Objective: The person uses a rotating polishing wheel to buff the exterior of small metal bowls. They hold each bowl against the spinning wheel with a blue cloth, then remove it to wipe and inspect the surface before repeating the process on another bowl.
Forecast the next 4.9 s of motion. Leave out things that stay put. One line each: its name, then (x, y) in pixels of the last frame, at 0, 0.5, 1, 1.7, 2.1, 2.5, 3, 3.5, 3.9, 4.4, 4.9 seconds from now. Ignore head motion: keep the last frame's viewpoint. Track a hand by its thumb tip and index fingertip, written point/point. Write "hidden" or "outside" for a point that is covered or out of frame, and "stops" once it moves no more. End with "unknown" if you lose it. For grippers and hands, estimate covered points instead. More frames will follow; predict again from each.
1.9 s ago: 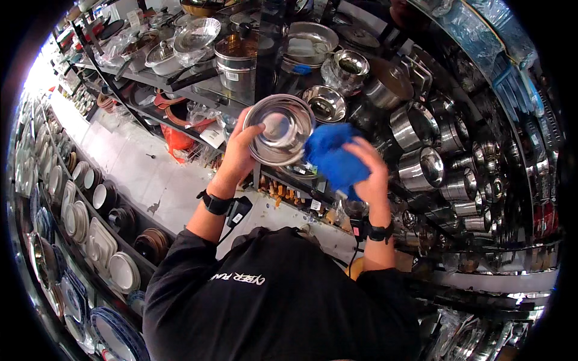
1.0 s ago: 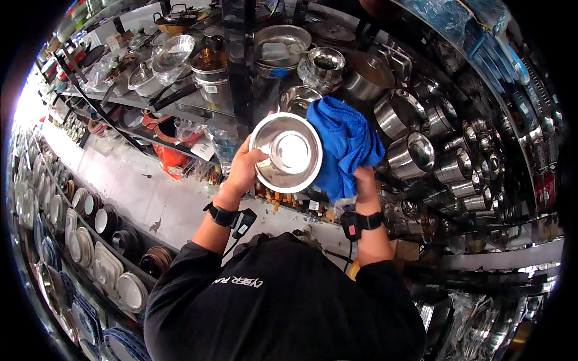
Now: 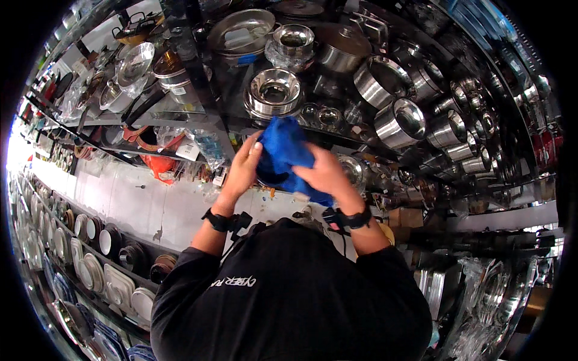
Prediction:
blue cloth: (286, 155) (281, 153) (345, 111) (341, 116) stops
small steel bowl: (265, 162) (267, 134) (251, 124) (279, 81) (277, 90) stops
small steel bowl: hidden hidden hidden hidden hidden hidden (381, 247) (381, 247) (374, 248) (386, 248) (400, 202)
left hand: (259, 144)/(262, 133) (263, 134)/(267, 124) (219, 117)/(230, 107) (254, 72)/(251, 66) (255, 81)/(248, 77) (332, 145)/(337, 140) (363, 210)/(360, 208) (359, 217)/(356, 213) (358, 219)/(356, 215) (366, 218)/(363, 215) (374, 192)/(375, 196)
right hand: (297, 167)/(298, 147) (291, 162)/(283, 145) (355, 121)/(358, 101) (304, 93)/(304, 82) (299, 96)/(299, 90) (352, 174)/(344, 173) (364, 258)/(364, 259) (362, 252)/(356, 256) (361, 253)/(355, 257) (368, 256)/(371, 259) (399, 214)/(395, 211)

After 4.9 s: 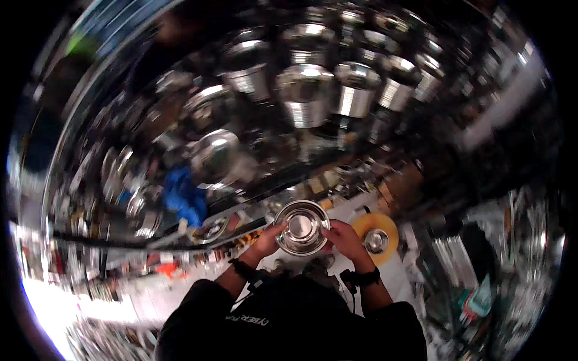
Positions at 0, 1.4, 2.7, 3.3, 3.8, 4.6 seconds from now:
blue cloth: (184, 195) (171, 273) (153, 234) (167, 250) (194, 259) (172, 244)
small steel bowl: (302, 227) (137, 274) (147, 274) (142, 273) (140, 267) (151, 272)
left hand: (281, 226)/(292, 224) (139, 277)/(140, 264) (145, 276)/(145, 264) (150, 279)/(142, 263) (146, 273)/(126, 258) (147, 273)/(145, 260)
right hand: (322, 232)/(319, 230) (168, 277)/(155, 266) (155, 244)/(146, 229) (164, 257)/(156, 241) (177, 245)/(177, 244) (178, 251)/(172, 234)

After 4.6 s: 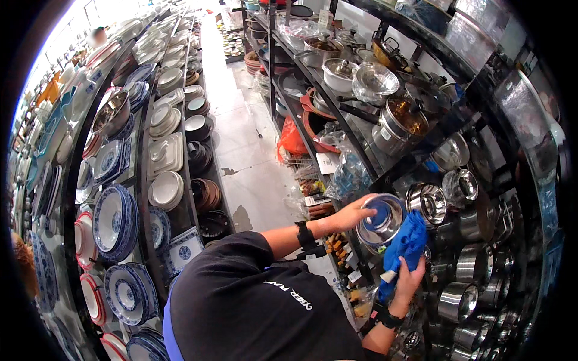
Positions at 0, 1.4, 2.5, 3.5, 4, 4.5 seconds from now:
blue cloth: (406, 248) (386, 244) (430, 259) stops
small steel bowl: (381, 221) (392, 219) (427, 219) (430, 204) stops
left hand: (375, 209)/(381, 198) (392, 222)/(396, 211) (418, 195)/(422, 189) (426, 191)/(429, 177) (400, 301)/(400, 302) (371, 337)/(369, 336)
right hand: (401, 258)/(413, 247) (389, 246)/(398, 231) (438, 237)/(443, 228) (440, 221)/(446, 214) (389, 315)/(386, 314) outside

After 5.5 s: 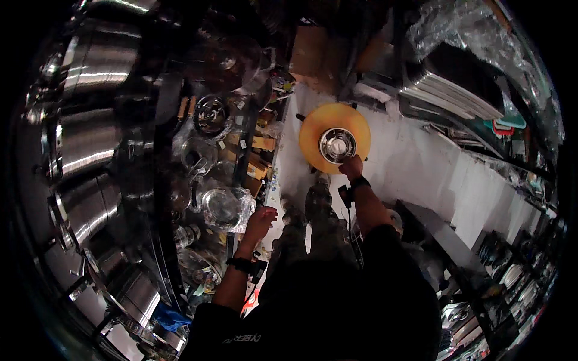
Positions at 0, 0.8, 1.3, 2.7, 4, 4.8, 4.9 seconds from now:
blue cloth: (171, 317) (171, 317) (170, 310) (234, 343) (231, 338) (234, 336) (216, 341)
small steel bowl: (337, 145) (216, 279) (216, 337) (220, 352) outside (220, 360) (226, 359)
left hand: (273, 213)/(276, 212) (200, 297)/(199, 272) (215, 350)/(208, 337) (221, 360)/(219, 352) outside outside outside/(229, 360)
right hand: (340, 162)/(344, 157) (222, 281)/(211, 268) (179, 312)/(158, 308) (231, 341)/(225, 345) (222, 343)/(218, 339) (223, 341)/(219, 336) (216, 344)/(211, 340)

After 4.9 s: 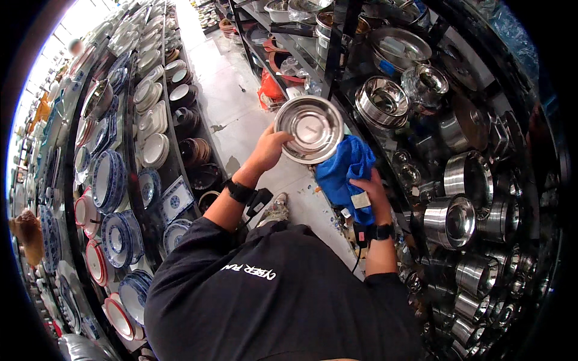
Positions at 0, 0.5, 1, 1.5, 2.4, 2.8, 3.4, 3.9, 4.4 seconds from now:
blue cloth: (348, 174) (319, 156) (326, 161) (395, 162) (415, 174) stops
small steel bowl: (309, 129) (307, 167) (319, 163) (322, 136) (390, 98) stops
left hand: (293, 136)/(298, 119) (303, 140)/(306, 131) (314, 138)/(318, 133) (303, 113)/(316, 113) (378, 81)/(381, 71) (376, 89)/(380, 79) (367, 253)/(368, 255) (356, 271)/(355, 269) (351, 266)/(350, 265)
right hand: (349, 179)/(349, 161) (327, 175)/(331, 152) (329, 168)/(330, 148) (402, 183)/(410, 162) (406, 120)/(414, 118) (404, 123)/(413, 124) (353, 277)/(348, 274) (319, 296)/(314, 295) (317, 294)/(311, 295)

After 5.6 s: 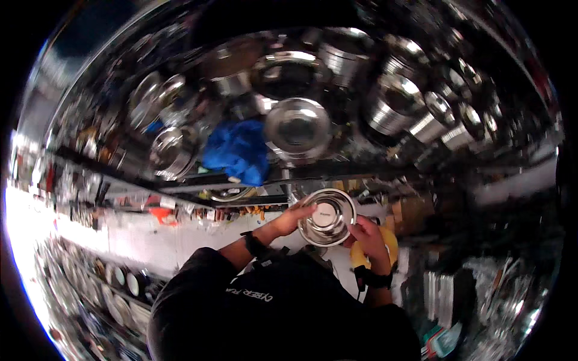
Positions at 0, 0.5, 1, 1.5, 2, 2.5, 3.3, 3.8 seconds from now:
blue cloth: (237, 151) (236, 139) (184, 194) (164, 207) (172, 220) (166, 182) (163, 179) (188, 179)
small steel bowl: (326, 217) (176, 219) (156, 223) (134, 215) (141, 217) (153, 231) (157, 236) (148, 239)
left hand: (312, 205)/(322, 201) (164, 211)/(183, 198) (154, 213)/(156, 198) (141, 218)/(146, 203) (148, 216)/(149, 202) (149, 224)/(149, 208) (158, 228)/(138, 197) (153, 236)/(135, 203)
right hand: (349, 226)/(346, 217) (236, 162)/(236, 132) (184, 206)/(186, 188) (171, 216)/(159, 206) (179, 225)/(164, 218) (173, 205)/(173, 190) (178, 208)/(176, 201) (191, 207)/(189, 186)

